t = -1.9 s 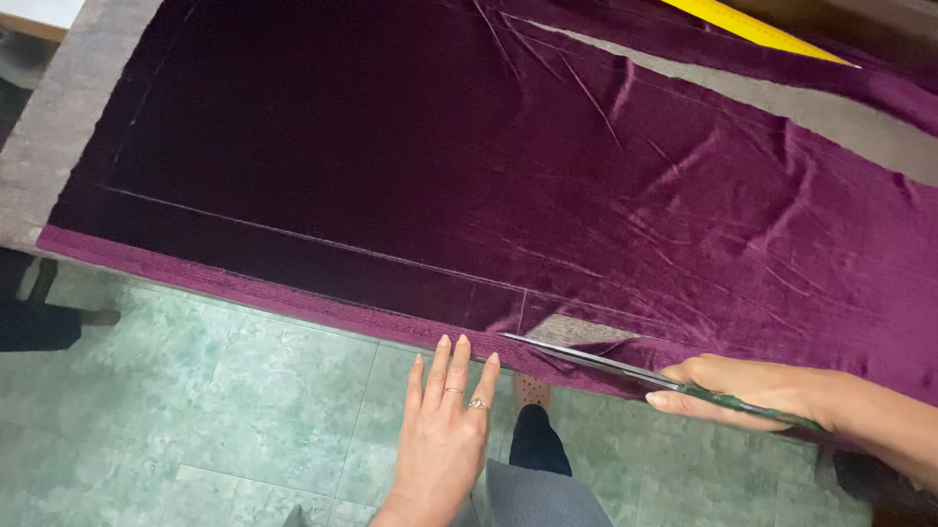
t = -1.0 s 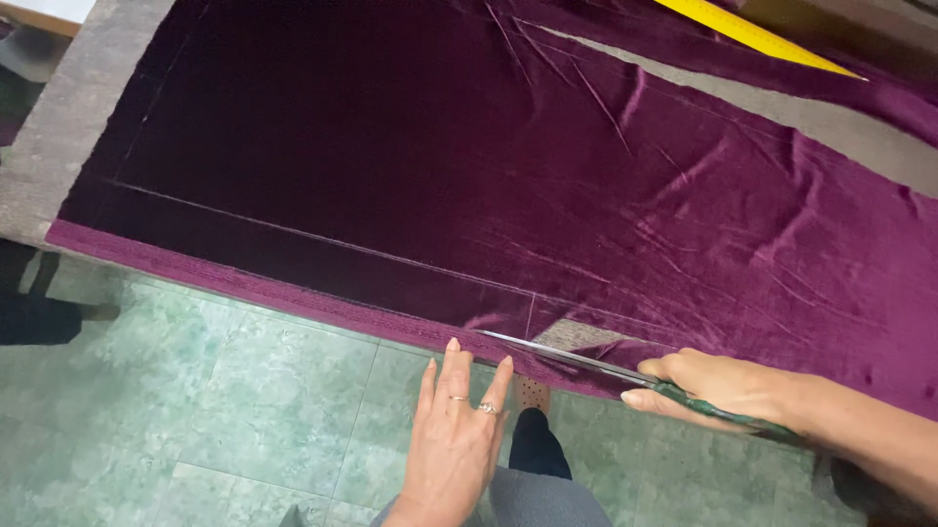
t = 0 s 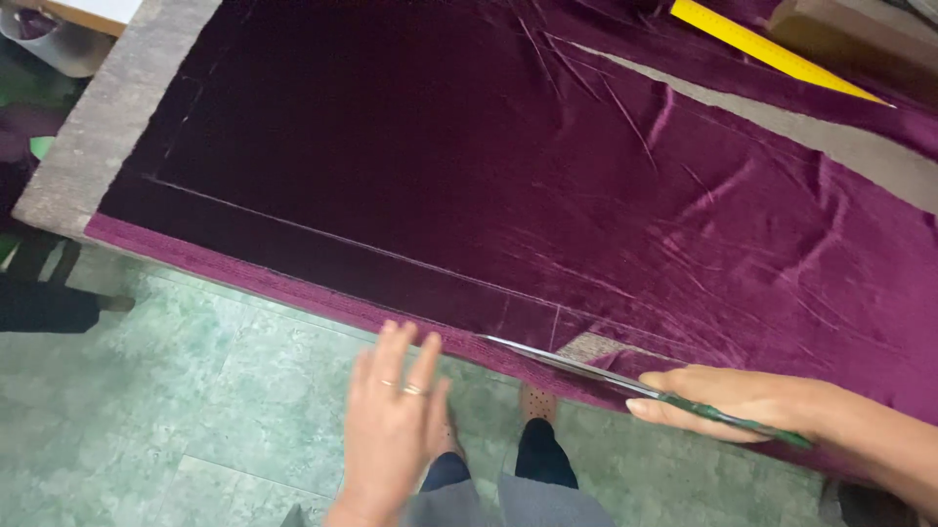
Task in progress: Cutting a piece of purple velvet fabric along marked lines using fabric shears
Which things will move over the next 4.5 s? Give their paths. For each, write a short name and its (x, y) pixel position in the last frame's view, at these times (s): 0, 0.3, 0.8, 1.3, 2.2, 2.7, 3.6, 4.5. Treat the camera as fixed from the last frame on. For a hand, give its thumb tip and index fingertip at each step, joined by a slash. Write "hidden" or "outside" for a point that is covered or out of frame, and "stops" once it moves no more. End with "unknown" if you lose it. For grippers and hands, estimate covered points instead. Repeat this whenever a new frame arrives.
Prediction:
green-handled fabric shears: (645, 389) (612, 380) (613, 381) (580, 373) (543, 359) (541, 354) (486, 334) (460, 333)
left hand: (444, 382)/(435, 339) (416, 373)/(410, 337) (412, 375)/(405, 335) (356, 356)/(348, 318) (348, 352)/(343, 313) (315, 334)/(301, 286) (243, 311)/(235, 272) (220, 309)/(208, 267)
right hand: (634, 411)/(670, 422) (594, 399)/(638, 406) (603, 406)/(642, 414) (565, 395)/(595, 409) (526, 379)/(562, 390) (522, 372)/(557, 386) (460, 351)/(499, 372) (440, 351)/(480, 369)

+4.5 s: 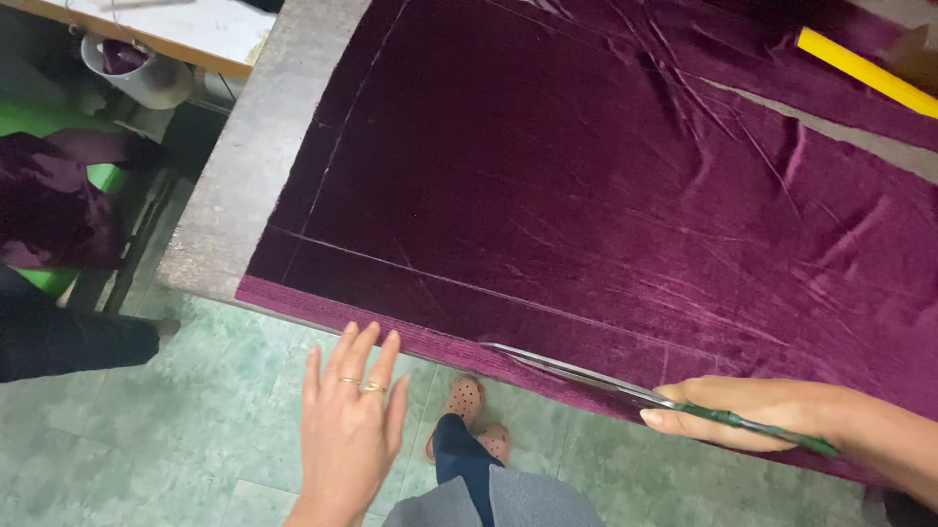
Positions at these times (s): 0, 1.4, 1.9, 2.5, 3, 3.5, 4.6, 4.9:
green-handled fabric shears: (663, 400) (588, 377) (588, 376) (553, 369) (513, 361) (521, 364) (446, 340) (451, 342)
left hand: (408, 380)/(396, 337) (357, 364)/(345, 324) (320, 347)/(293, 306) (314, 347)/(290, 310) (297, 344)/(269, 306) (289, 342)/(255, 303) (283, 340)/(261, 303) (278, 340)/(258, 305)
right hand: (649, 422)/(688, 437) (571, 399)/(619, 412) (572, 395)/(622, 412) (531, 390)/(591, 387) (492, 379)/(545, 383) (493, 384)/(559, 394) (419, 358)/(481, 361) (424, 360)/(486, 360)

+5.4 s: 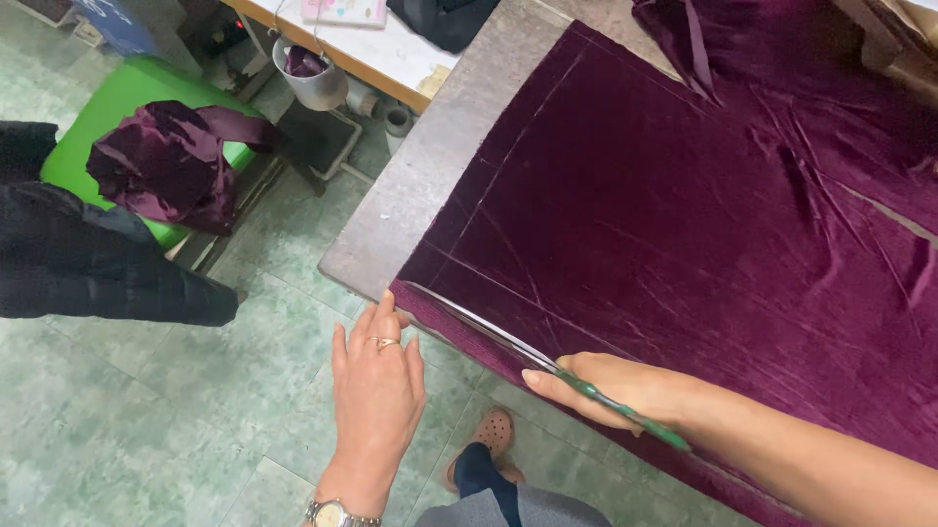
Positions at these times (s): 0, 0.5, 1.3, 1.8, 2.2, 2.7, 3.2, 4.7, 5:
green-handled fabric shears: (554, 367) (556, 373) (623, 363) outside outside outside outside outside outside
narrow purple velvet edge strip: (506, 366) (511, 371) outside stops
left hand: (410, 345)/(404, 315) (412, 346)/(409, 330) (417, 351)/(405, 319) (652, 460)/(659, 438) outside outside outside outside outside
right hand: (527, 376)/(582, 398) (527, 382)/(584, 402) (602, 381)/(646, 411) outside outside outside outside outside outside

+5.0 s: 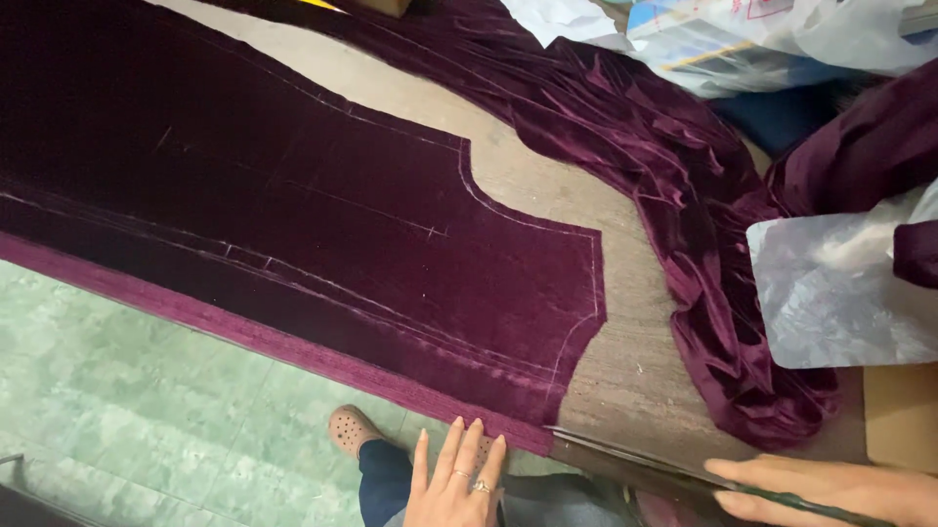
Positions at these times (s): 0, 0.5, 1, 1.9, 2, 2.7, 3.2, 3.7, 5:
green-handled fabric shears: (706, 477) (662, 482) (673, 484) (632, 470) (633, 470) (610, 462) (608, 462) (586, 458) (551, 443)
narrow purple velvet edge strip: (271, 344) (271, 344) (271, 344) (271, 344) (271, 344) (271, 344) (271, 344) (271, 344) (245, 339)
left hand: (500, 487)/(503, 438) (488, 487)/(498, 446) (488, 493)/(498, 445) (486, 491)/(501, 443) (487, 488)/(500, 442) (491, 494)/(505, 440) (486, 498)/(500, 440) (452, 504)/(444, 428) (400, 469)/(400, 404)
right hand: (732, 505)/(709, 465) (673, 508)/(652, 468) (655, 502)/(688, 511) (620, 493)/(655, 490) (624, 492)/(660, 494) (593, 479)/(632, 496) (593, 482)/(623, 484) (577, 481)/(616, 489) (531, 465)/(571, 470)

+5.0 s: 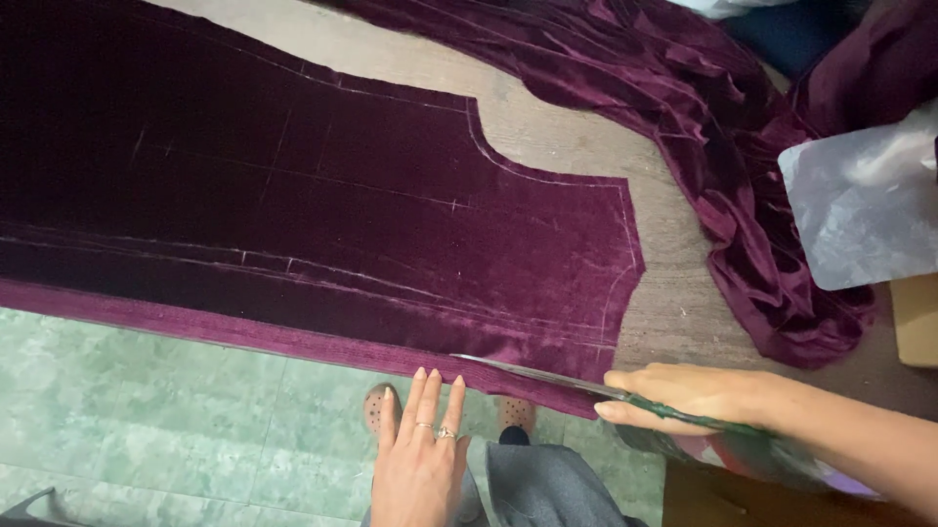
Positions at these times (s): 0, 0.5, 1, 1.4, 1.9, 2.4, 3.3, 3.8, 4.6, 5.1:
green-handled fabric shears: (616, 392) (607, 393) (608, 391) (570, 384) (566, 384) (535, 378) (501, 374) (498, 376) (460, 374) (461, 367)
narrow purple velvet edge strip: (293, 343) (253, 340) (240, 341) (226, 335) (205, 337) (171, 333) (114, 324) (92, 320) (49, 316) (48, 314)
left hand: (468, 440)/(460, 380) (465, 435)/(451, 380) (463, 435)/(448, 379) (464, 435)/(451, 380) (368, 405)/(366, 363) (372, 411)/(367, 362) (347, 414)/(353, 362) (344, 412)/(340, 356) (332, 413)/(323, 359) (291, 391)/(297, 343)
right hand: (602, 416)/(638, 415) (594, 413)/(631, 417) (595, 413)/(635, 412) (556, 401)/(596, 399) (554, 410)/(590, 408) (522, 399)/(558, 394) (488, 398)/(529, 395) (481, 396)/(525, 398) (444, 398)/(486, 386) (445, 386)/(492, 387)

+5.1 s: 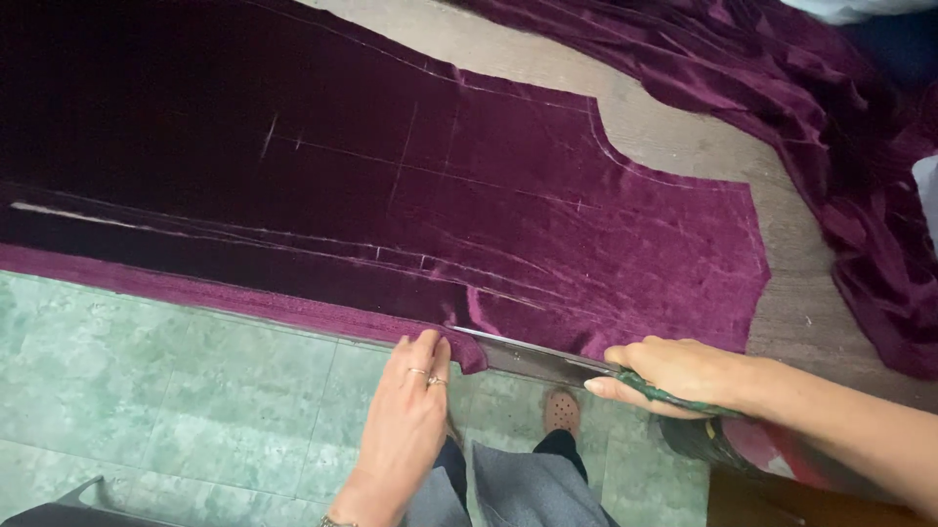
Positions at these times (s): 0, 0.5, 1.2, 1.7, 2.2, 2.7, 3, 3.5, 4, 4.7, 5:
green-handled fabric shears: (604, 367) (605, 371) (573, 366) (572, 379) (552, 371) (545, 368) (531, 366) (506, 357) (506, 348) (451, 332) (420, 327)
narrow purple velvet edge strip: (249, 303) (236, 301) (205, 299) (193, 298) (189, 299) (174, 299) (173, 297) (165, 297) (153, 295) (137, 292) (129, 292)
left hand: (433, 387)/(441, 339) (430, 392)/(423, 338) (423, 399)/(404, 340) (424, 405)/(415, 343) (421, 407)/(413, 345) (421, 409)/(411, 346) (421, 411)/(411, 347) (420, 410)/(411, 348) (416, 411)/(409, 350) (408, 409)/(406, 350) (405, 412)/(403, 349)
right hand: (592, 386)/(638, 389) (592, 394)/(629, 394) (559, 392)/(598, 390) (559, 405)/(600, 399) (538, 393)/(575, 391) (530, 388)/(576, 389) (511, 383)/(555, 391) (484, 377)/(529, 382) (483, 368)/(536, 371) (435, 354)/(485, 346) (394, 347)/(449, 352)

